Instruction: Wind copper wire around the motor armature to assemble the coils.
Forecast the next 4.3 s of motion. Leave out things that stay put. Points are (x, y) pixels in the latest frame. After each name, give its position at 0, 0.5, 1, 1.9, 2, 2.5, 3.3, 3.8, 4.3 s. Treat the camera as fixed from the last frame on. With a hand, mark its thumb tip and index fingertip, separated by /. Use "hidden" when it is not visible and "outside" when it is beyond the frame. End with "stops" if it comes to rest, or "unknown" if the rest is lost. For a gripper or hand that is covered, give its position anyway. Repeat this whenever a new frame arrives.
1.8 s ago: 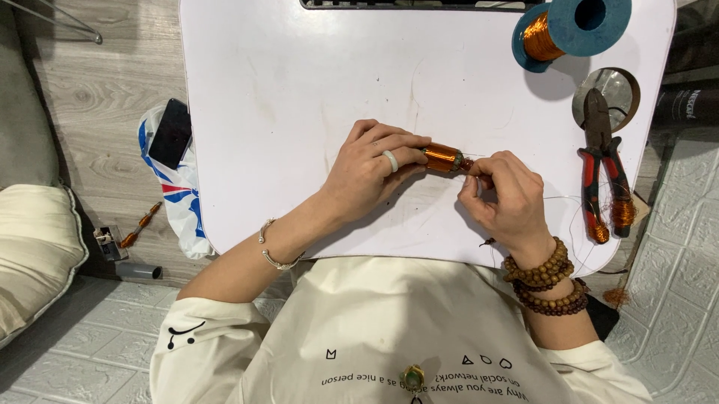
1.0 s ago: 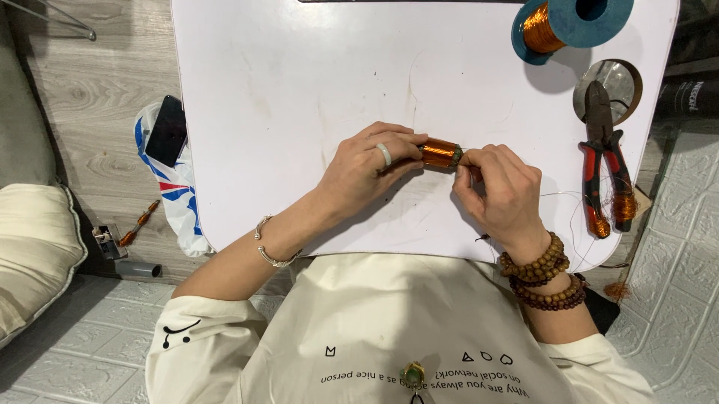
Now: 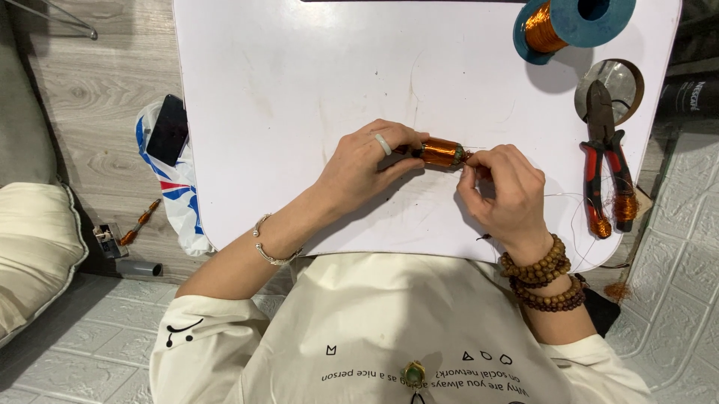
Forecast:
thin copper wire strand: (549, 195) (547, 196) (546, 196) (548, 194) (547, 195) (546, 195) (487, 162) (490, 179) (515, 187)
left hand: (422, 160)/(421, 144) (420, 161)/(423, 145) (420, 162)/(423, 144) (419, 161)/(420, 156) (419, 161)/(420, 156) (419, 161)/(422, 158) (421, 163)/(420, 157) (462, 220)/(462, 175) (440, 222)/(441, 212)
right hand: (470, 162)/(471, 164) (471, 160)/(471, 162) (471, 162)/(472, 164) (474, 160)/(474, 162) (474, 160)/(474, 162) (469, 161)/(469, 163) (491, 162)/(492, 163) (479, 198)/(481, 198) (453, 220)/(452, 219)

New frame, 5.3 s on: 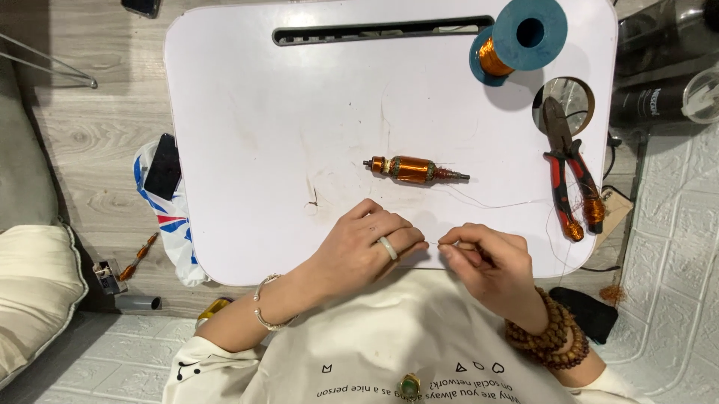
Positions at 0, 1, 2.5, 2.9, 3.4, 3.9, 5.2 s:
thin copper wire strand: (485, 206) (440, 215) (436, 189) (429, 199) (431, 201) (438, 200) (440, 190)
left hand: (425, 242)/(421, 237) (404, 187)/(406, 166) (419, 191)/(416, 187) (416, 187)/(414, 185) (410, 193)/(413, 196) (413, 201)/(408, 195) (399, 189)/(402, 164)
right hand: (442, 248)/(438, 246) (441, 194)/(444, 188) (451, 197)/(445, 189) (437, 206)/(436, 176) (440, 210)/(435, 202) (460, 217)/(459, 203) (449, 192)/(446, 192)

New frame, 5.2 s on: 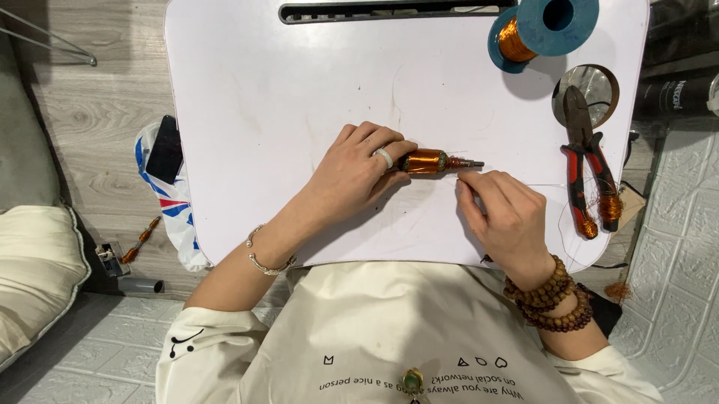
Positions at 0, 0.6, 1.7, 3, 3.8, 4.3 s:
left hand: (409, 175)/(412, 149) (406, 175)/(413, 149) (431, 169)/(434, 164) (429, 169)/(433, 169) (426, 168)/(431, 166) (431, 174)/(435, 165)
right hand: (462, 179)/(459, 179) (463, 174)/(459, 172) (459, 174)/(456, 174) (459, 169)/(454, 168) (459, 168)/(455, 166) (449, 165)/(447, 162)

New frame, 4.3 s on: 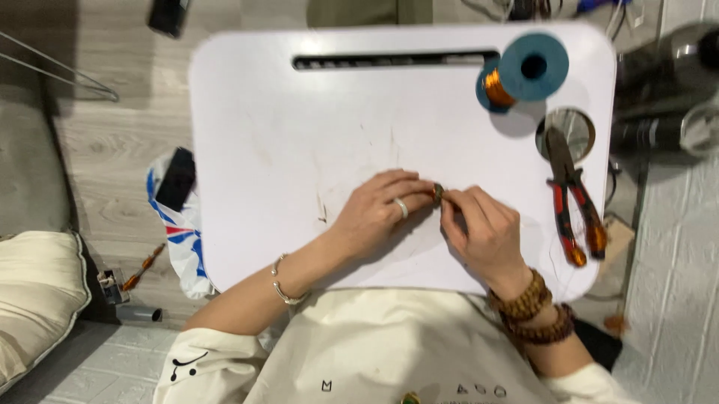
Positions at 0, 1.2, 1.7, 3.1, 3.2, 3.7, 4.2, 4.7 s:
thin copper wire strand: hidden (451, 204) (445, 206) (526, 230) stops
left hand: (429, 208)/(432, 200) (410, 211)/(407, 184) stops
right hand: (445, 200)/(443, 196) (457, 205)/(456, 204) (448, 208)/(446, 204) (452, 209)/(452, 210) stops

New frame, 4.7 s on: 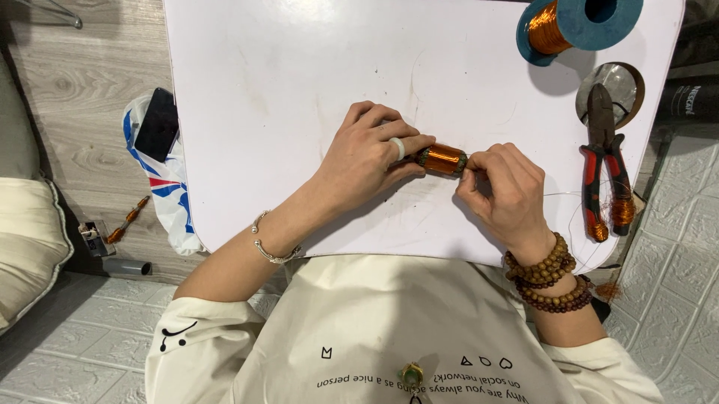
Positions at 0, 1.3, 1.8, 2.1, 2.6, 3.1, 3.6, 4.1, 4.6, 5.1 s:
thin copper wire strand: (549, 194) (562, 191) (560, 193) (556, 194) (547, 194) (545, 194) (544, 196) (544, 195) (527, 175) (478, 184)
left hand: (424, 170)/(427, 140) (426, 173)/(427, 141) (426, 173)/(427, 141) (427, 173)/(428, 141) (426, 174)/(427, 140) (425, 173)/(426, 143) (423, 173)/(426, 141) (424, 172)/(426, 142) (432, 177)/(433, 127) (471, 189)/(474, 184)
right hand: (470, 165)/(470, 169) (466, 167)/(466, 173) (467, 167)/(472, 166) (468, 167)/(473, 168) (470, 164)/(473, 166) (469, 165)/(471, 166) (467, 169)/(468, 171) (465, 167)/(467, 169) (548, 165)/(543, 165) (482, 191)/(480, 186)

